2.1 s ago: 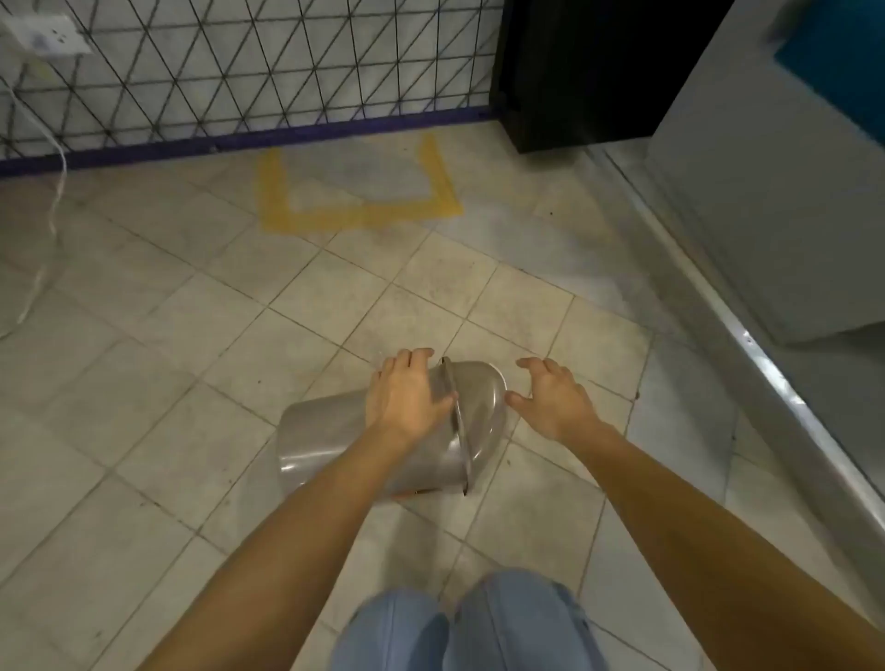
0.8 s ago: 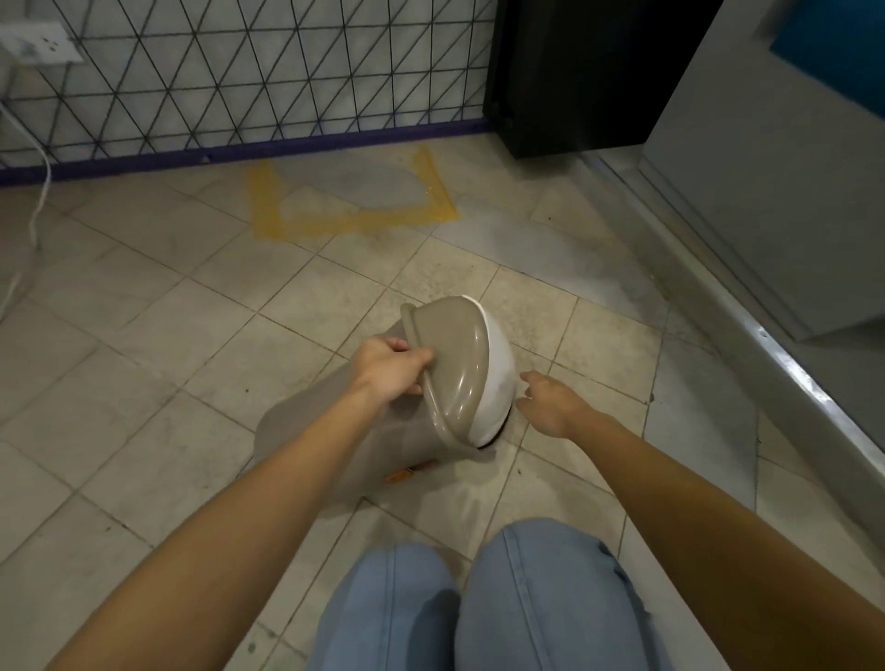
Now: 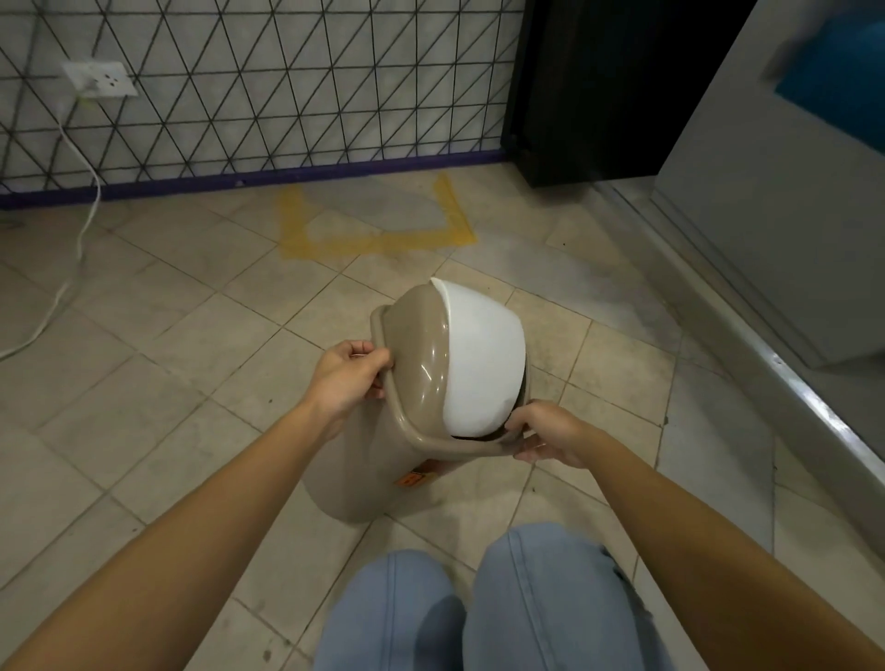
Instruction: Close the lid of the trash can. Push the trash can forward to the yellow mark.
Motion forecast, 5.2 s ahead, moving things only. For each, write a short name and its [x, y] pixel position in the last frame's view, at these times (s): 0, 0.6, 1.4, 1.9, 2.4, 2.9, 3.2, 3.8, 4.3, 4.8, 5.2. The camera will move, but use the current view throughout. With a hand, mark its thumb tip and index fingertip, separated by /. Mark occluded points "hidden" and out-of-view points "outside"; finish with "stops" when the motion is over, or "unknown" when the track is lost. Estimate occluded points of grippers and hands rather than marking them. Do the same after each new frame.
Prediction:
beige trash can with white swing lid: [422, 397] [448, 383] [443, 383] [435, 356] [434, 320] [431, 297] [424, 283] [417, 263] [417, 247] [414, 229] [406, 213]
left hand: [389, 359]/[385, 353] [372, 378]/[374, 372] [375, 386]/[356, 333] [423, 425]/[372, 319] [426, 373]/[370, 299] [418, 349]/[369, 278] [405, 329]/[354, 277] [394, 304]/[356, 266] [396, 286]/[359, 247] [393, 266]/[358, 230] [386, 248]/[351, 215]
right hand: [505, 426]/[502, 423] [508, 409]/[528, 381] [479, 442]/[513, 329] [470, 418]/[508, 311] [465, 370]/[500, 274] [460, 343]/[493, 255] [450, 327]/[481, 257] [444, 305]/[474, 253] [447, 284]/[470, 237] [443, 265]/[466, 220] [433, 246]/[456, 205]

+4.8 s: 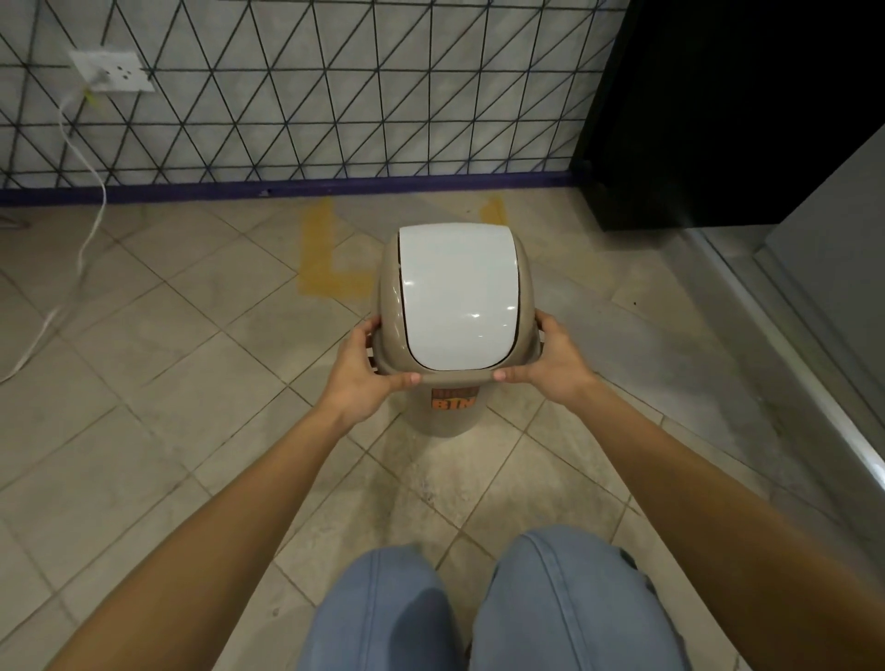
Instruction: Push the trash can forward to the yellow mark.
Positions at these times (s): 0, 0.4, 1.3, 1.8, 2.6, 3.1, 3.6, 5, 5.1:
beige trash can with white swing lid: [455, 324] [447, 293] [417, 244] [403, 218] [403, 187] [403, 164] [402, 143] [400, 117] [400, 116]
left hand: [422, 377]/[381, 315] [416, 343]/[375, 288] [389, 287]/[349, 242] [377, 256]/[339, 211] [379, 220]/[346, 178] [378, 194]/[348, 153] [380, 170]/[351, 128] [370, 143]/[355, 109] [375, 141]/[356, 105]
right hand: [489, 379]/[525, 309] [479, 345]/[514, 282] [444, 288]/[474, 230] [427, 258]/[463, 188] [427, 222]/[457, 156] [425, 198]/[456, 136] [424, 174]/[450, 117] [422, 140]/[442, 88] [422, 139]/[442, 87]

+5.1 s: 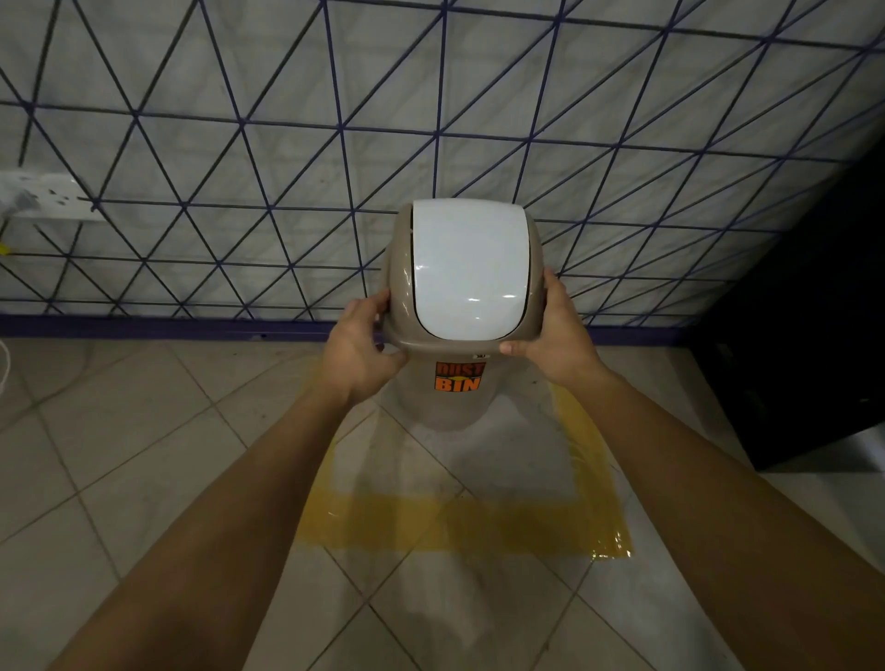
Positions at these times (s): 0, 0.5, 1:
right hand: [495, 349]/[535, 265] [497, 344]/[538, 279] [500, 345]/[543, 284]

